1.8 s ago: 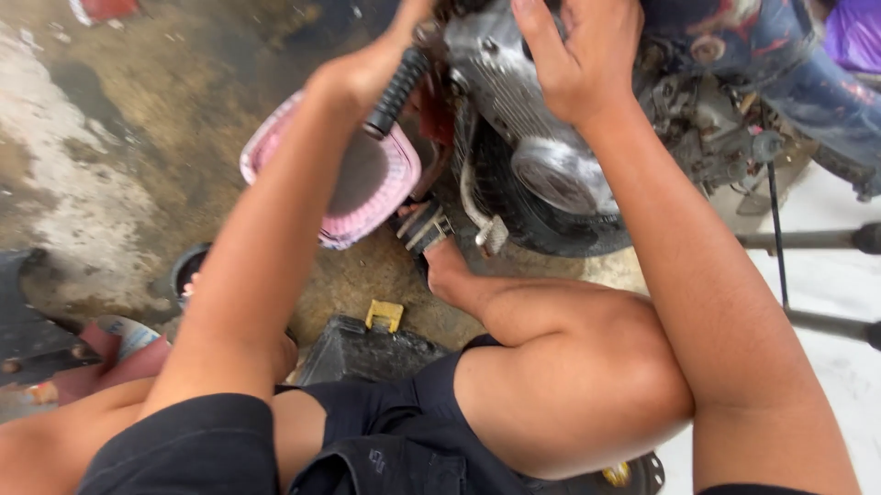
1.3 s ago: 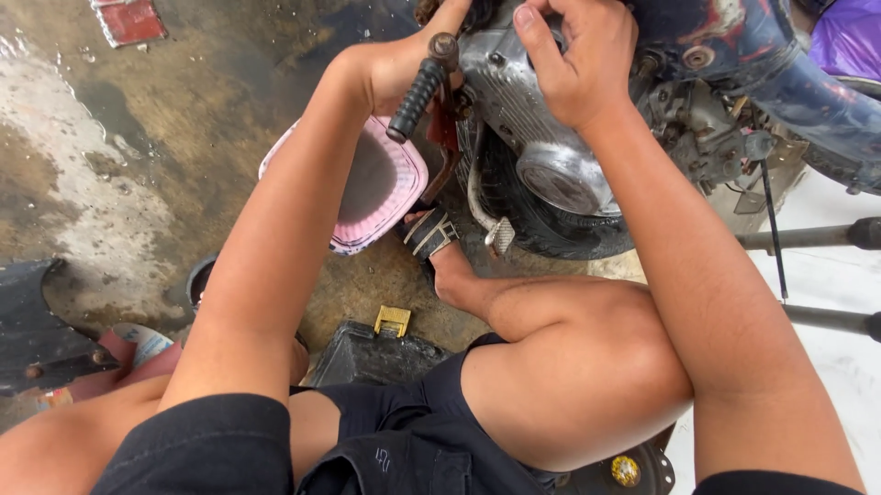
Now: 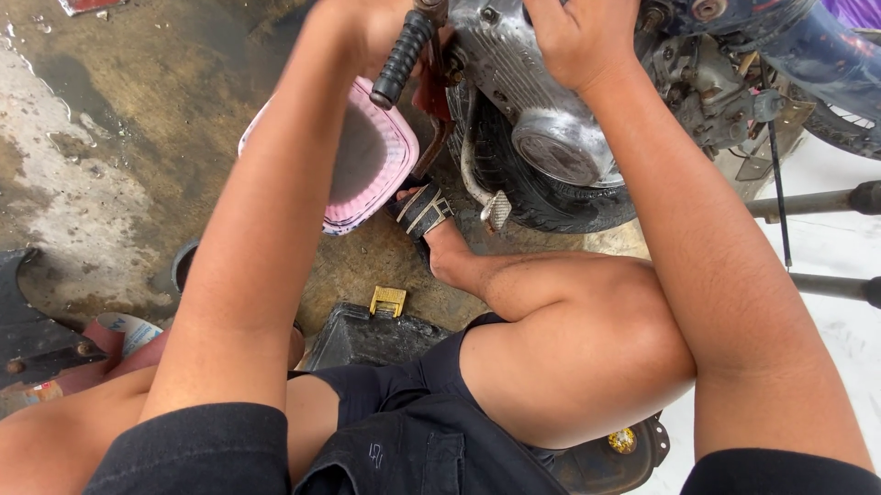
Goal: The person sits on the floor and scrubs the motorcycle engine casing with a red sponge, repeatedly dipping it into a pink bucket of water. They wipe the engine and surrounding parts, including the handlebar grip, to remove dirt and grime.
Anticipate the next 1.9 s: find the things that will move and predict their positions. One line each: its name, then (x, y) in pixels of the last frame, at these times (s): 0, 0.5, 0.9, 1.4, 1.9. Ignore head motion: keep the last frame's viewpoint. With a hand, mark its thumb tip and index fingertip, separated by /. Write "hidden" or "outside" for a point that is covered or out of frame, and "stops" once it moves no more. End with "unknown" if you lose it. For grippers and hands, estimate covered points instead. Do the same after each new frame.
left hand: (445, 44)/(427, 63) outside outside/(441, 7) outside outside

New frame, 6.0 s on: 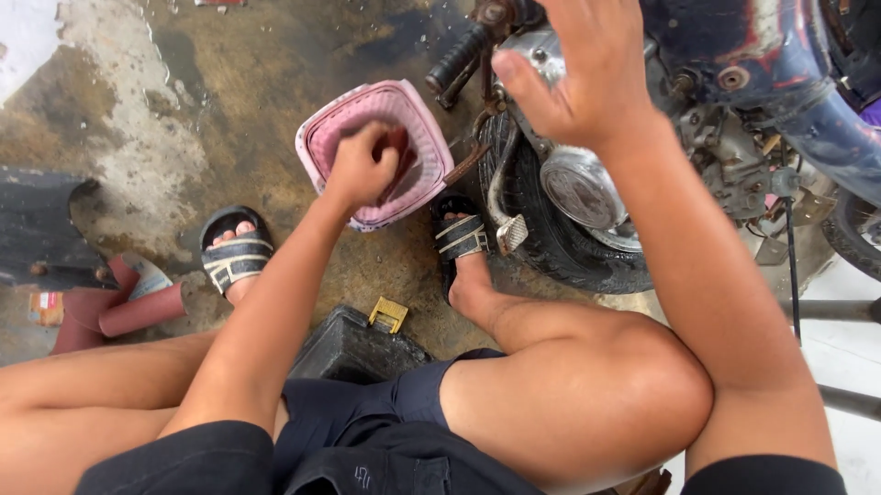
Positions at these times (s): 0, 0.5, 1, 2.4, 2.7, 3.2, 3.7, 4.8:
red folded scrubbing pad: (395, 151) (459, 142) (458, 151) hidden hidden hidden (532, 50) (511, 57)
left hand: (386, 151)/(391, 145) (453, 149)/(462, 120) (439, 141)/(451, 113) (488, 147)/(498, 144) (454, 74)/(461, 62) (494, 78)/(504, 73) (484, 49)/(484, 51) (492, 67)/(500, 64)

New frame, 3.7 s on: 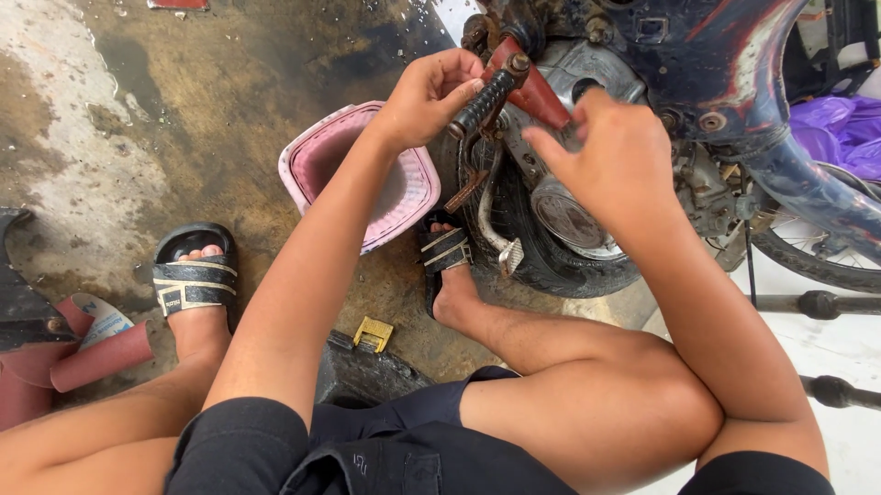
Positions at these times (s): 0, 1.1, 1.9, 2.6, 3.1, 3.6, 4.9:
red folded scrubbing pad: (530, 88) (511, 93) (492, 99) (493, 95) (495, 111) (500, 112) (529, 82)
left hand: (482, 83)/(483, 86) (489, 100)/(496, 97) (490, 97)/(486, 99) (490, 99)/(492, 104) (483, 104)/(483, 103) (476, 101)/(477, 102) (492, 78)/(497, 69)
right hand: (527, 129)/(578, 118) (528, 123)/(530, 75) (520, 125)/(520, 118) (518, 119)/(523, 120) (507, 108)/(525, 135) (510, 115)/(517, 125) (544, 100)/(547, 92)

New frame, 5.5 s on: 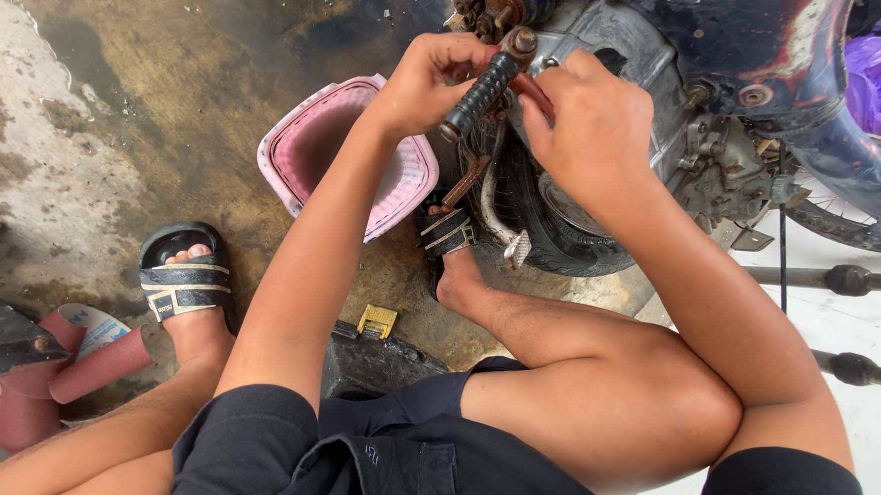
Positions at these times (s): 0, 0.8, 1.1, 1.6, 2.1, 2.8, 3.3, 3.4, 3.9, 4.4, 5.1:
red folded scrubbing pad: (523, 85) (496, 72) (494, 72) (498, 85) (485, 64) (493, 76) (518, 111) (518, 107) (513, 112) (554, 188) (543, 246)
left hand: (503, 77)/(507, 76) (487, 70)/(491, 72) (487, 73)/(494, 75) (485, 77)/(488, 77) (486, 66)/(489, 72) (492, 82)/(497, 79) (489, 79)/(494, 77) (490, 81)/(493, 80) (503, 75)/(502, 72) (429, 119)/(432, 119) (525, 259)/(528, 193)
right hand: (523, 99)/(545, 108) (516, 106)/(531, 109) (523, 109)/(535, 124) (520, 117)/(529, 121) (517, 117)/(518, 117) (523, 106)/(524, 101) (528, 128)/(545, 136) (525, 120)/(539, 125) (528, 139)/(535, 140) (564, 215)/(566, 208) (543, 261)/(534, 250)

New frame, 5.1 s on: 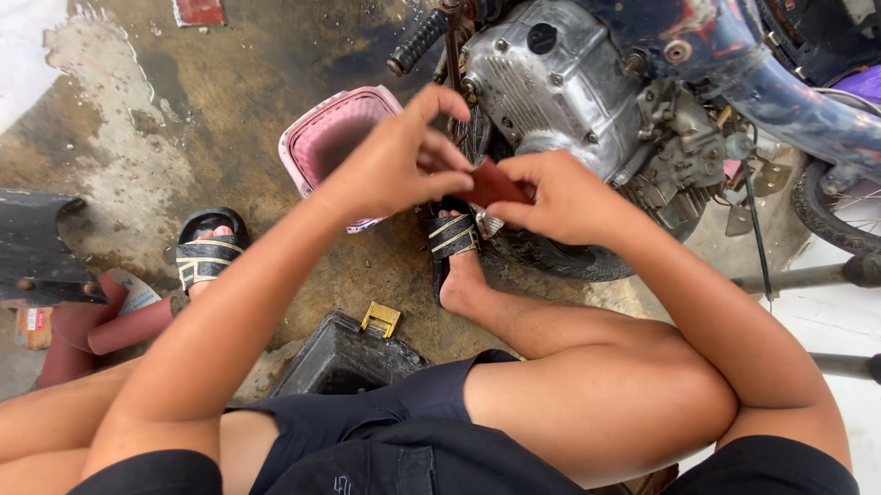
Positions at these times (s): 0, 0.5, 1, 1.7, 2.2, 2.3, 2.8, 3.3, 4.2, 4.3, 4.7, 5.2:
red folded scrubbing pad: (491, 186) (537, 116) (480, 120) (487, 105) (480, 116) stops
left hand: (469, 188)/(467, 128) (497, 158)/(482, 115) (436, 71)/(411, 28) (436, 62)/(468, 9) (442, 39)/(467, 31) (435, 34)/(458, 39) (418, 34)/(445, 48) (423, 16)/(435, 48) (420, 35)/(443, 55) (419, 32)/(443, 51) (419, 22)/(433, 40) (415, 33)/(440, 19)
right hand: (497, 207)/(491, 199) (535, 143)/(537, 124) (474, 139)/(484, 141) (485, 101)/(490, 129) (479, 106)/(476, 119) (483, 103)/(476, 107) (485, 106)/(475, 97) (486, 105)/(474, 119) (482, 98)/(479, 113) (483, 106)/(484, 135) (483, 102)/(483, 92) (486, 102)/(485, 86)

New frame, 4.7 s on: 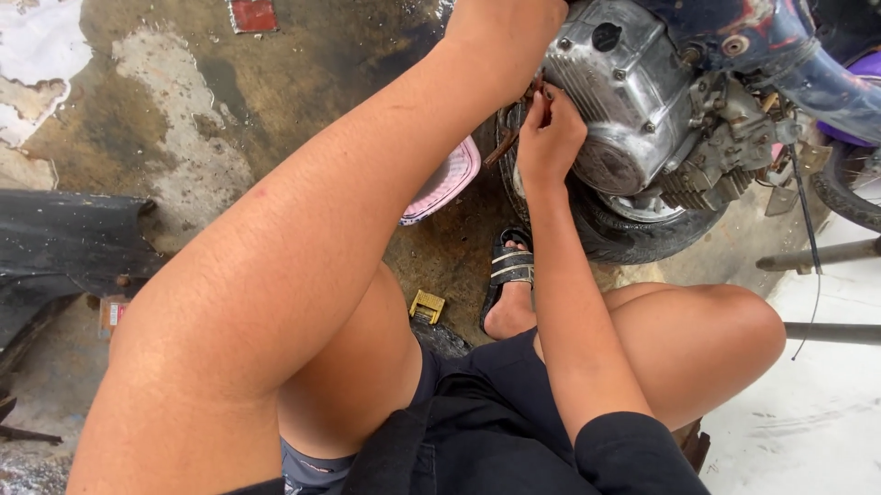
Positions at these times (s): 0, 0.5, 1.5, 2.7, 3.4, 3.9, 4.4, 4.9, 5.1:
red folded scrubbing pad: (544, 106) (545, 105) (530, 85) (538, 103) (535, 117) (542, 119) (537, 106) (535, 95) (537, 92)
left hand: (494, 23)/(509, 40) (492, 33)/(516, 20) unknown
right hand: (544, 95)/(542, 85) (547, 95)/(545, 80) (546, 86)/(532, 81) (541, 111)/(543, 90) (537, 111)/(529, 119) (543, 109)/(531, 121) (534, 100)/(530, 119) stops

